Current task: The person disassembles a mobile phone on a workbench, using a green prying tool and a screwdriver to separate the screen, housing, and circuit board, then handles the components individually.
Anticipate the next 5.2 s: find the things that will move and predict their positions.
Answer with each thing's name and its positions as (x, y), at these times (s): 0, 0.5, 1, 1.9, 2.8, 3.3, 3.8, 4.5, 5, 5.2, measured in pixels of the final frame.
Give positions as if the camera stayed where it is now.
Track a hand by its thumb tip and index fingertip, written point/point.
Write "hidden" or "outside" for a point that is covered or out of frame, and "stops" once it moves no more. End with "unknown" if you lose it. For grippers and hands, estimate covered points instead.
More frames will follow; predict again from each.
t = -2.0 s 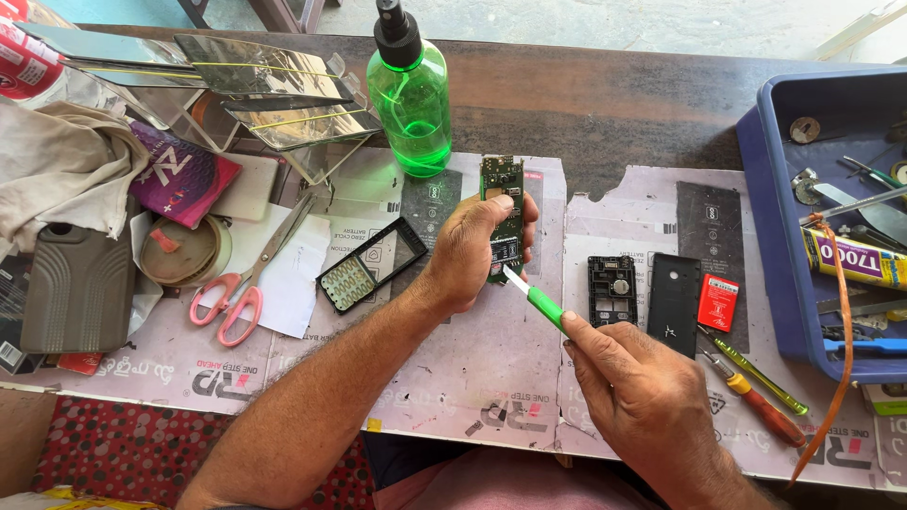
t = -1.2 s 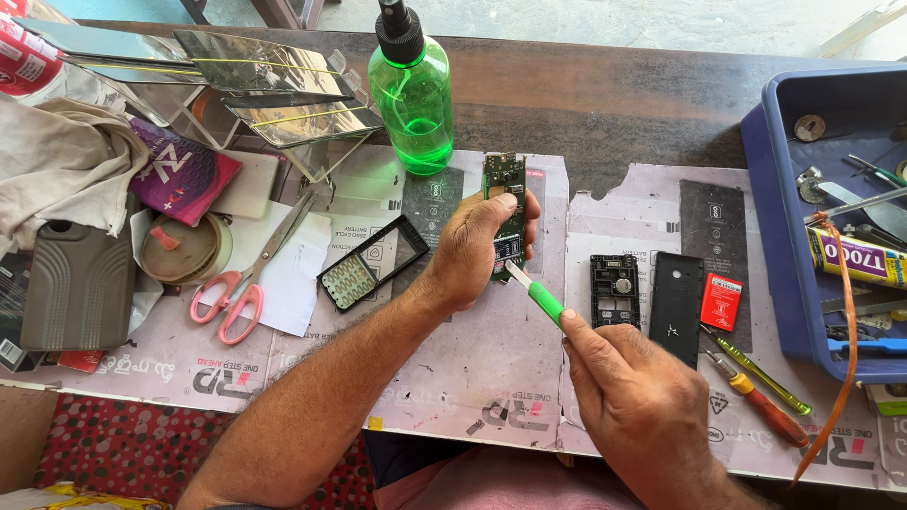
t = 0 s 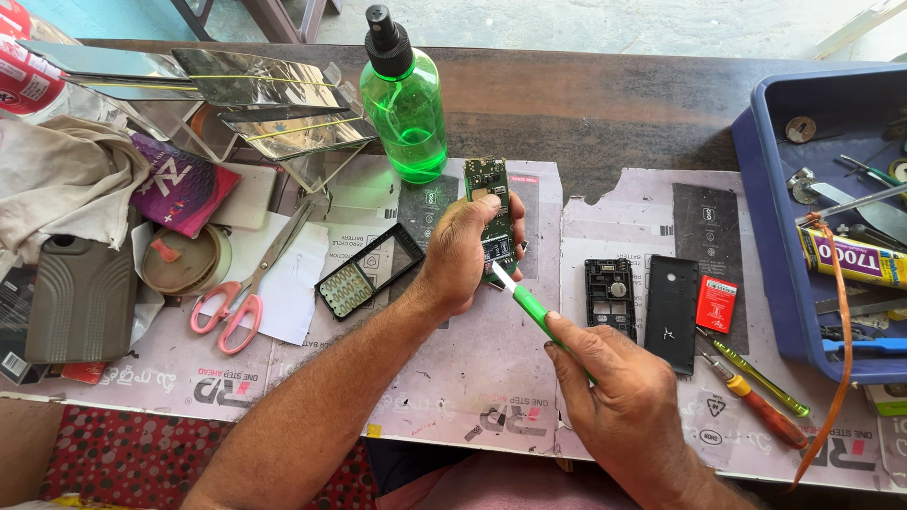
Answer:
green phone circuit board: (490, 220) (493, 220) (491, 219) (511, 232) (541, 270) (552, 275) (559, 282) stops
green-handled blade tool: (539, 313) (541, 306) (546, 291) (663, 291) (658, 349) (670, 357) (675, 351) (665, 315) stops
left hand: (490, 199)/(518, 213) (493, 201)/(519, 215) (490, 199)/(518, 212) (491, 204)/(547, 227) (525, 233)/(568, 270) (538, 250)/(575, 277) (542, 261)/(574, 287) stops
right hand: (550, 351)/(552, 312) (558, 340)/(556, 307) (564, 333)/(561, 306) (692, 333)/(661, 254) (606, 339)/(611, 311) (585, 335)/(588, 307) (583, 328)/(587, 309) (583, 311)/(582, 297) stops

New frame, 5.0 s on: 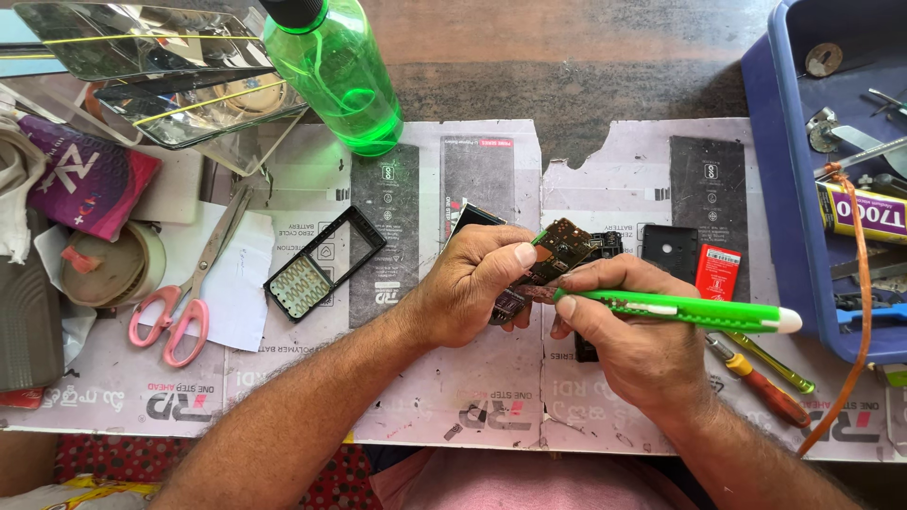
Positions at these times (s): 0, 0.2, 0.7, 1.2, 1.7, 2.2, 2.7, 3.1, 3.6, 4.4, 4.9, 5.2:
green phone circuit board: (544, 269) (544, 268) (533, 261) (529, 264) (546, 276) (535, 263) (509, 244) (504, 235) (511, 240) stops
green-handled blade tool: (666, 307) (666, 302) (678, 332) (672, 350) (679, 337) (683, 354) (682, 343) (677, 353) (696, 365) (685, 362) (682, 366) (669, 364)
left hand: (526, 247)/(555, 273) (526, 246)/(554, 274) (514, 236)/(549, 261) (511, 240)/(540, 268) (523, 264)/(550, 290) (510, 240)/(546, 264) (479, 212)/(533, 232) (485, 212)/(528, 219) (498, 235)/(524, 213) (500, 238)/(516, 215) (499, 242)/(515, 219) (497, 230)/(521, 216)
right hand: (567, 302)/(567, 287) (571, 301)/(570, 286) (575, 309)/(576, 292) (568, 321)/(569, 303) (575, 325)/(574, 307) (572, 324)/(578, 307) (570, 311)/(583, 292) (566, 307)/(585, 284) (586, 293)/(615, 278) (586, 298)/(617, 284) (583, 301)/(614, 287) (577, 302)/(605, 285)

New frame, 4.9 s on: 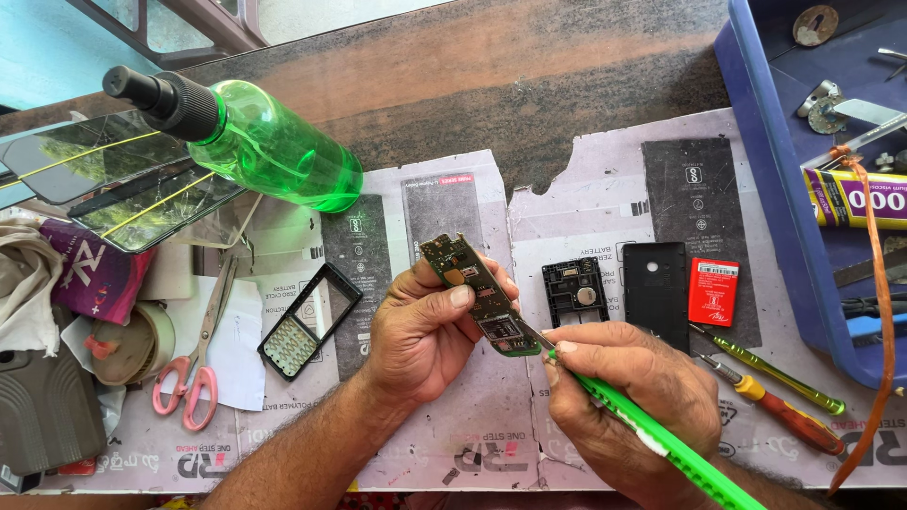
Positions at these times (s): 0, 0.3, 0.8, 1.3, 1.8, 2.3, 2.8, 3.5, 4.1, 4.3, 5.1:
green phone circuit board: (480, 295) (478, 294) (477, 293) (476, 293) (474, 294) (469, 287) stops
green-handled blade tool: (652, 432) (637, 431) (635, 429) (634, 428) (635, 426) (662, 373) (661, 336) (655, 411) (662, 373) (665, 359) (648, 402)
left hand: (465, 294)/(481, 267) (456, 286)/(481, 268) (459, 281)/(482, 266) (454, 281)/(478, 271) (457, 282)/(480, 269) (466, 280)/(477, 270) (471, 274)/(486, 270) (464, 275)/(471, 263) stops
right hand: (548, 357)/(572, 346) (542, 358)/(561, 345) (543, 354)/(566, 344) (540, 362)/(566, 345) (537, 354)/(559, 342) (548, 333)/(558, 315) (558, 319)/(559, 307) (543, 344)/(558, 337) (546, 334)/(557, 318) (554, 327)/(559, 316) (538, 343)/(553, 330)

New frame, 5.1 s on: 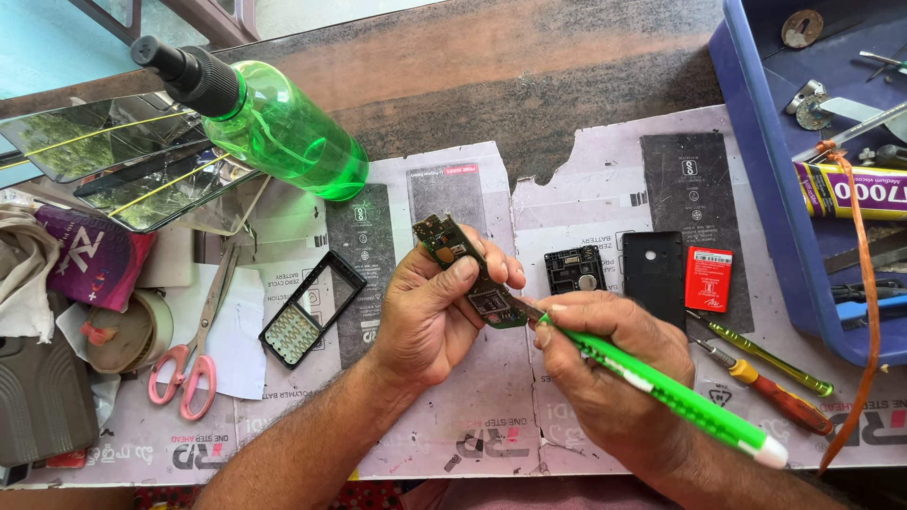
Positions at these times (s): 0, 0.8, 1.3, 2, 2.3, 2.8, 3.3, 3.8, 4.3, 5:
green-handled blade tool: (649, 381) (665, 403) (663, 403) (654, 400) (575, 451) (567, 456) (533, 451) (528, 452) (524, 458) (576, 446)
left hand: (466, 264)/(472, 253) (454, 269)/(471, 259) (455, 265)/(471, 256) (462, 252)/(501, 224) (466, 257)/(513, 231) (474, 261)/(515, 232) (476, 259)/(510, 230) (473, 257)/(502, 231) (468, 255)/(497, 224) (472, 269)/(480, 226)
right hand: (541, 328)/(556, 313) (548, 344)/(569, 328) (542, 344)/(561, 329) (544, 347)/(566, 330) (502, 373)/(508, 371) (493, 381)/(494, 377) (493, 396)/(484, 386) (492, 405)/(484, 388) (486, 401)/(482, 394) (512, 361)/(517, 369)

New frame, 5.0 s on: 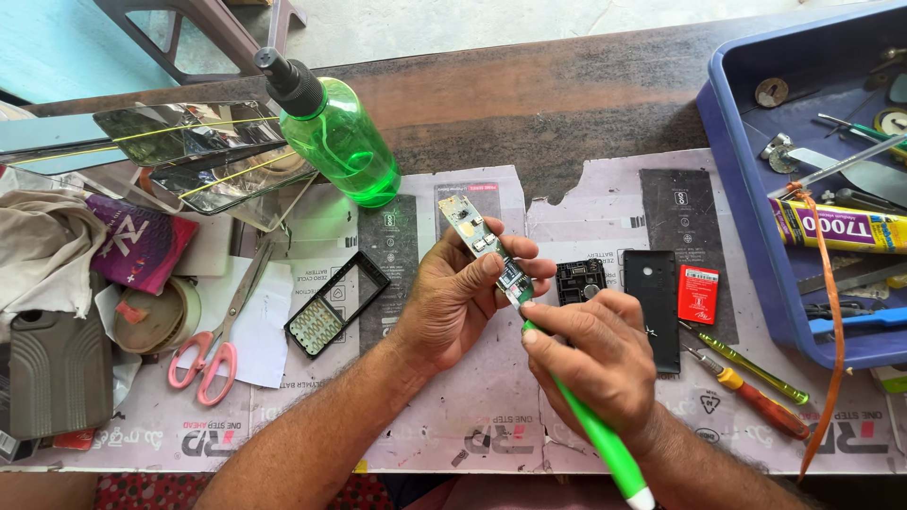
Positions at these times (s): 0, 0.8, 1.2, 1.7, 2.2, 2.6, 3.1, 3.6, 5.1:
green-handled blade tool: (580, 405) (602, 400) (615, 389) (631, 380) (600, 389) (587, 395) (577, 405) (591, 403) (586, 408)
left hand: (493, 258)/(499, 226) (493, 256)/(508, 226) (495, 279)/(513, 224) (494, 269)/(513, 230) (485, 265)/(501, 227) (491, 270)/(498, 226) (496, 260)/(503, 230) (503, 265)/(511, 236) (506, 275)/(510, 233)
right hand: (524, 338)/(532, 337) (529, 338)/(550, 333) (533, 334)/(554, 325) (543, 324)/(569, 318) (518, 340)/(536, 329) (519, 334)/(532, 326) (525, 330)/(533, 334) (535, 327)/(547, 330) (526, 334)/(538, 336)

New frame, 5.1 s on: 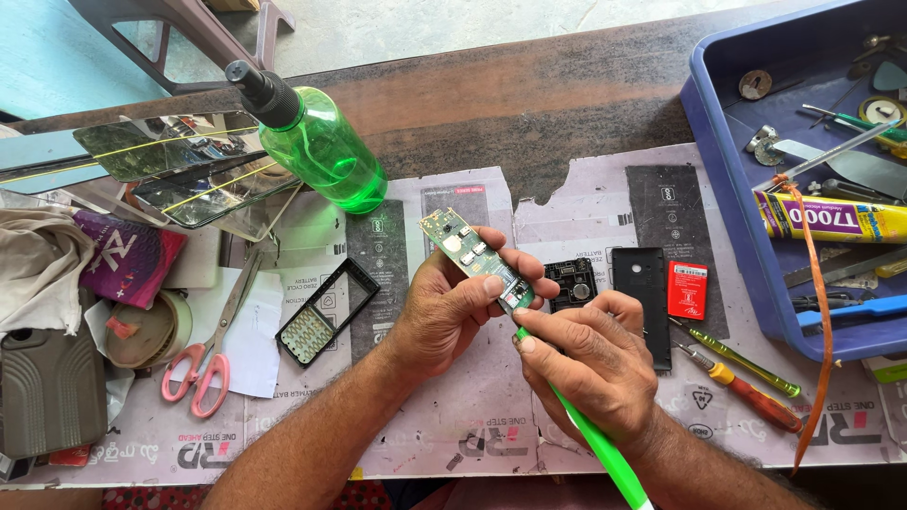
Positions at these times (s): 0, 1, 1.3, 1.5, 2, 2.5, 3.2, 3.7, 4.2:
green phone circuit board: (478, 259) (478, 258) (475, 262) (475, 262) (473, 259) (460, 253) (465, 258) stops
left hand: (494, 280)/(498, 237) (494, 293)/(505, 238) (489, 298)/(505, 237) (488, 302)/(504, 237) (491, 298)/(499, 236) (477, 289)/(489, 226) (479, 297)/(499, 237) (473, 300)/(496, 237) (474, 307)/(497, 240)

